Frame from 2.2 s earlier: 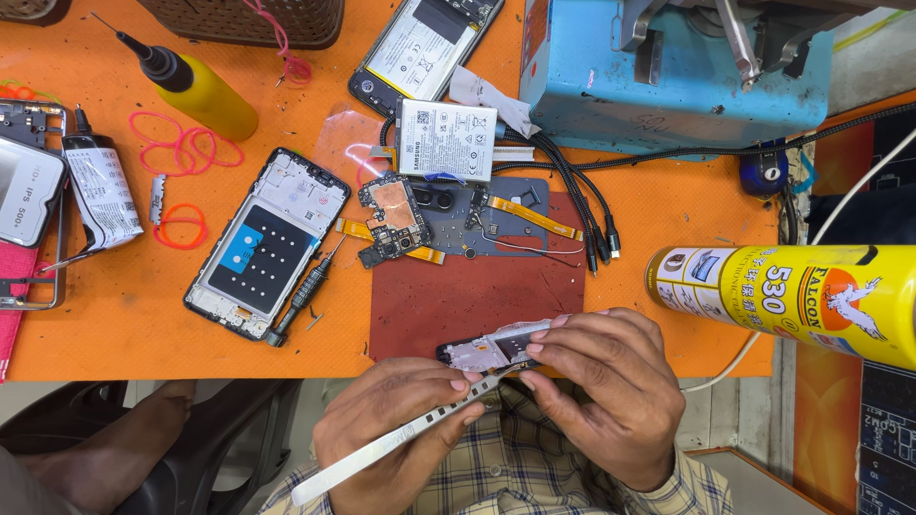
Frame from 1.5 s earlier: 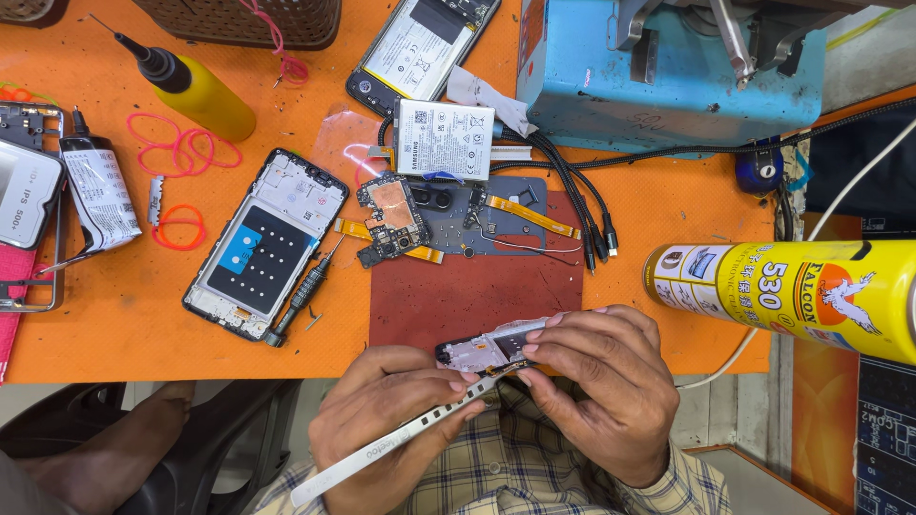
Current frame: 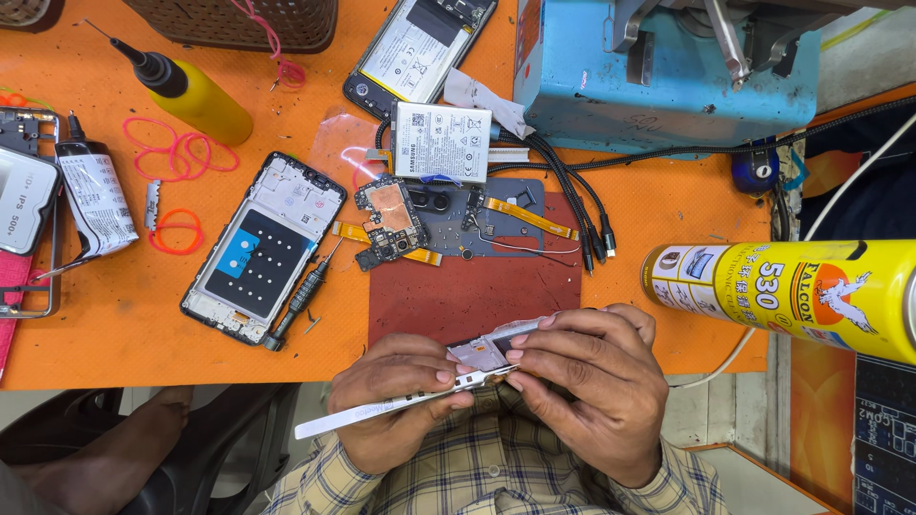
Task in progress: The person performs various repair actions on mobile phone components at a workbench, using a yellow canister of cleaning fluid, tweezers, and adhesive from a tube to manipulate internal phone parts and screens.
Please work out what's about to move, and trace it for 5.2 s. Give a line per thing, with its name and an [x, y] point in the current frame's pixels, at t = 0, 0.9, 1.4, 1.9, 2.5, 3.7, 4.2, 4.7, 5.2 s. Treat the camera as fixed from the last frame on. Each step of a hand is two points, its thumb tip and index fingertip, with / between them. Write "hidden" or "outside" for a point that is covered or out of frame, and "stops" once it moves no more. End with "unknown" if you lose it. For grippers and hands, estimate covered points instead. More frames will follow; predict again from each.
metal tweezers: [405, 401] outside [132, 308] [125, 319] stops
worn grey phone frame: [501, 343] [503, 343] hidden hidden [489, 346] [498, 323] [398, 331] [90, 196] [107, 184]
white phone frame with black pad: [265, 249] [265, 249] [265, 249] [265, 249] [265, 249] [265, 249] [265, 249] [265, 249] [256, 230]
tiny flex cable strip: hidden hidden hidden hidden hidden [627, 331] [634, 303] [582, 310] [547, 317]
blue protective film: [243, 256] [243, 256] [243, 256] [243, 256] [243, 256] [243, 256] [243, 256] [243, 256] [229, 244]
left hand: [468, 404]/[447, 378] [196, 408]/[152, 420] [165, 317]/[165, 300] [399, 384]/[407, 366] [414, 401]/[411, 380] [450, 392]/[414, 294] [352, 436]/[273, 362] [133, 280]/outside [257, 299]/[199, 240]
right hand: [510, 378]/[519, 352] [481, 356]/[479, 342] unknown

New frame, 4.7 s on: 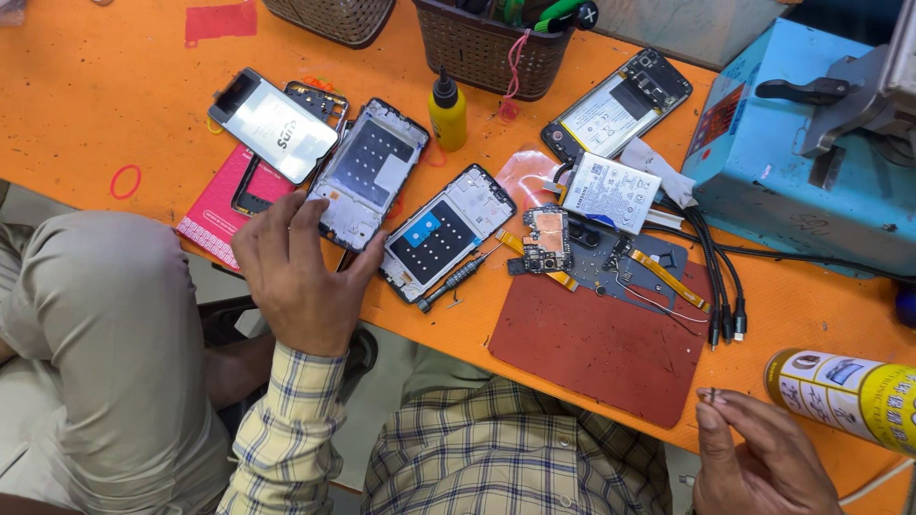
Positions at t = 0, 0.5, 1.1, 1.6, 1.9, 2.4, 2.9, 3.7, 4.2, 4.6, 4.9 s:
white phone frame with black pad: [447, 232] [464, 230] [459, 228] [486, 246] [582, 375] [597, 373] [590, 367] stops
tiny flex cable strip: [711, 395] [672, 386] [654, 383] [664, 389] [686, 397] [647, 393] [618, 410] [618, 409] [614, 437] [627, 407] [624, 388]
blue protective film: [425, 233] [438, 234] [435, 232] [455, 244] [505, 288] [584, 357] stops
left hand: [375, 237]/[318, 202] [446, 279]/[434, 222] [462, 274]/[438, 204] [481, 293]/[462, 209] [558, 415]/[589, 331] [591, 392]/[594, 339] [621, 417]/[617, 403] [618, 410]/[620, 406] [638, 432]/[635, 431] [635, 417]/[628, 394] [620, 393]/[617, 377]
right hand: [710, 410]/[718, 411] [685, 397]/[696, 392] [665, 398]/[676, 388] [679, 402]/[691, 394] [701, 412]/[715, 407] [676, 409]/[689, 393] [644, 420]/[664, 407] [633, 422]/[654, 416] [653, 429]/[647, 408] [651, 403]/[655, 390] [654, 405]/[660, 374]

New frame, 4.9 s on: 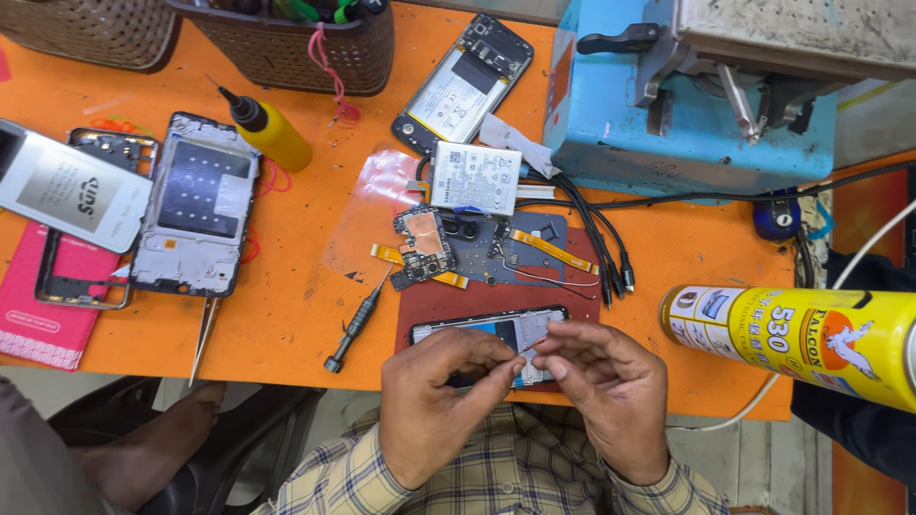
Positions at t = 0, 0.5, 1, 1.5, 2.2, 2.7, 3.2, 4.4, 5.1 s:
tiny flex cable strip: [528, 351] [527, 363] [513, 345] [447, 296] stops
left hand: [512, 368]/[506, 354] [516, 376]/[512, 363] [502, 361]/[497, 344] [430, 314]/[425, 303] [235, 292]/[190, 304] [427, 439]/[405, 420] [498, 434]/[494, 406] [566, 395]/[578, 389] [590, 442]/[565, 420]
right hand: [553, 363]/[553, 330] [543, 360]/[550, 319] [546, 355]/[561, 295] [597, 334]/[596, 303] [658, 344]/[663, 318] [661, 327]/[656, 296] [637, 414]/[613, 392] [602, 481]/[570, 489] [576, 486]/[579, 493]

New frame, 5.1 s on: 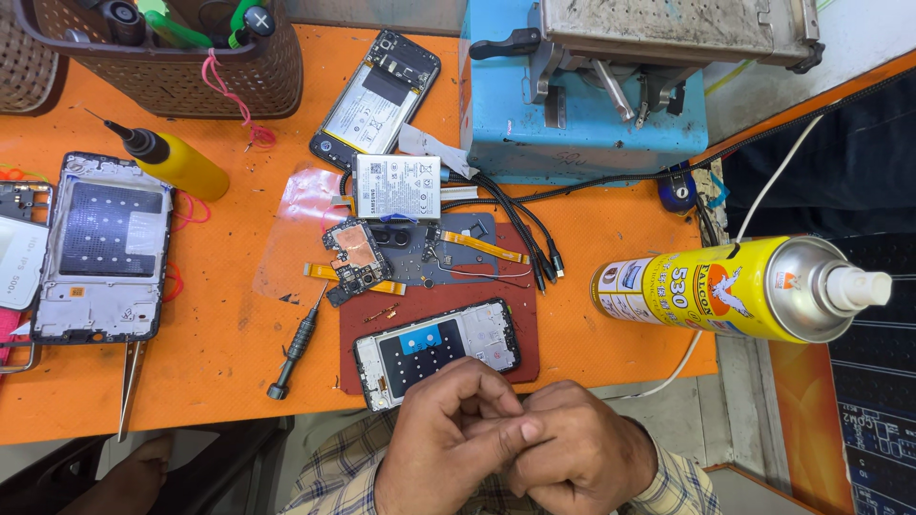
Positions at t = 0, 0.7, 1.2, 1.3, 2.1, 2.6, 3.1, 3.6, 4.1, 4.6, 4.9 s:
yellow spray can: [723, 289] [723, 289] [723, 289] [723, 289] [723, 289] [722, 289] [754, 203] [748, 196] stops
left hand: [534, 432]/[511, 416] [526, 435]/[515, 407] [509, 437]/[501, 414] [504, 425]/[503, 413] [492, 434]/[510, 401] [441, 411]/[445, 385] [392, 391]/[384, 361] [407, 417]/[385, 359] [394, 411]/[369, 346] [400, 402]/[366, 347] [449, 411]/[413, 374]
right hand: [529, 478]/[532, 484] [524, 477]/[528, 482] [525, 436]/[506, 418] [532, 418]/[501, 393] [579, 339]/[606, 276] [652, 292]/[728, 256] [690, 211]/[774, 175] [718, 262]/[816, 229] [712, 329]/[754, 320] [623, 310]/[625, 292] [623, 304]/[609, 286]

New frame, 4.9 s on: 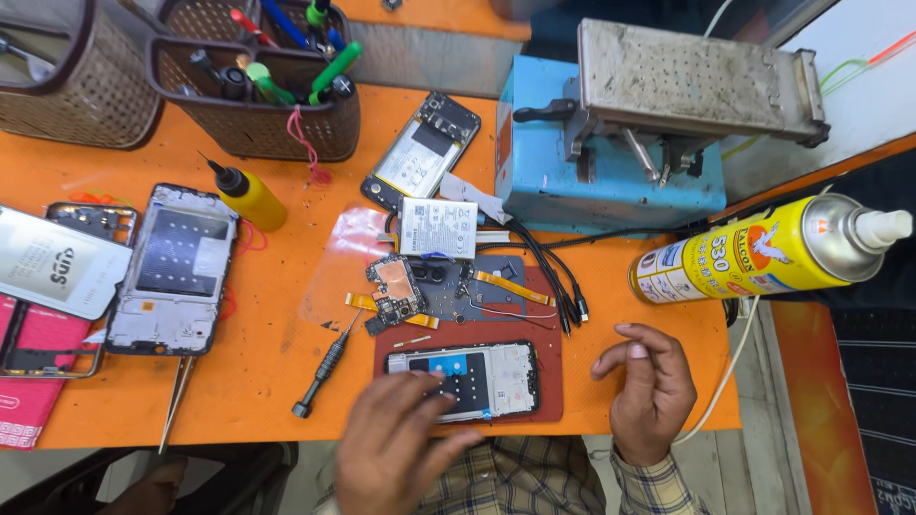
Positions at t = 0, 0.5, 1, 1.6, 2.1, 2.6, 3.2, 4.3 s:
left hand: [475, 438]/[444, 398] [523, 503]/[526, 498] [503, 442]/[499, 431] [500, 415]/[495, 400] [489, 499]/[490, 463] [442, 451]/[427, 421] [483, 432]/[471, 404] [481, 409]/[476, 391]
right hand: [642, 346]/[628, 328] [623, 342]/[617, 331] [627, 346]/[617, 333] [617, 346]/[606, 334] [612, 350]/[604, 340] [592, 352]/[590, 344] [511, 433]/[520, 398] [511, 424]/[509, 406]

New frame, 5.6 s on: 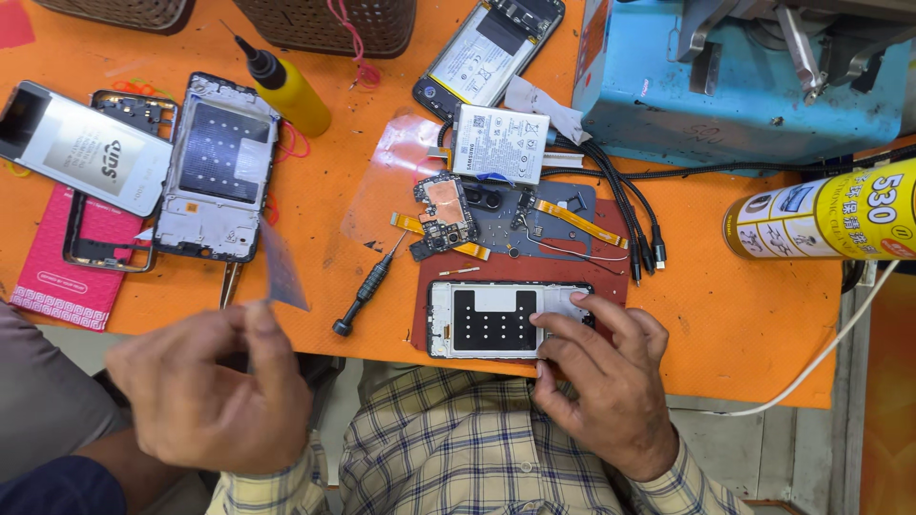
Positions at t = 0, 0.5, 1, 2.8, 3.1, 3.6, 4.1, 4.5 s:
blue protective film: [282, 267] [478, 325] [524, 348] outside stops
blue adhesive tube: hidden hidden hidden hidden hidden [499, 365] [507, 410] [507, 409]
left hand: [261, 307]/[255, 314] [439, 347]/[427, 343] [509, 383]/[504, 369] unknown
right hand: [546, 363]/[547, 355] [560, 344]/[570, 331] [551, 360]/[559, 340] [664, 349]/[679, 323] [664, 359]/[675, 334] [631, 411]/[586, 354] [555, 437]/[538, 387] [539, 443]/[536, 384]

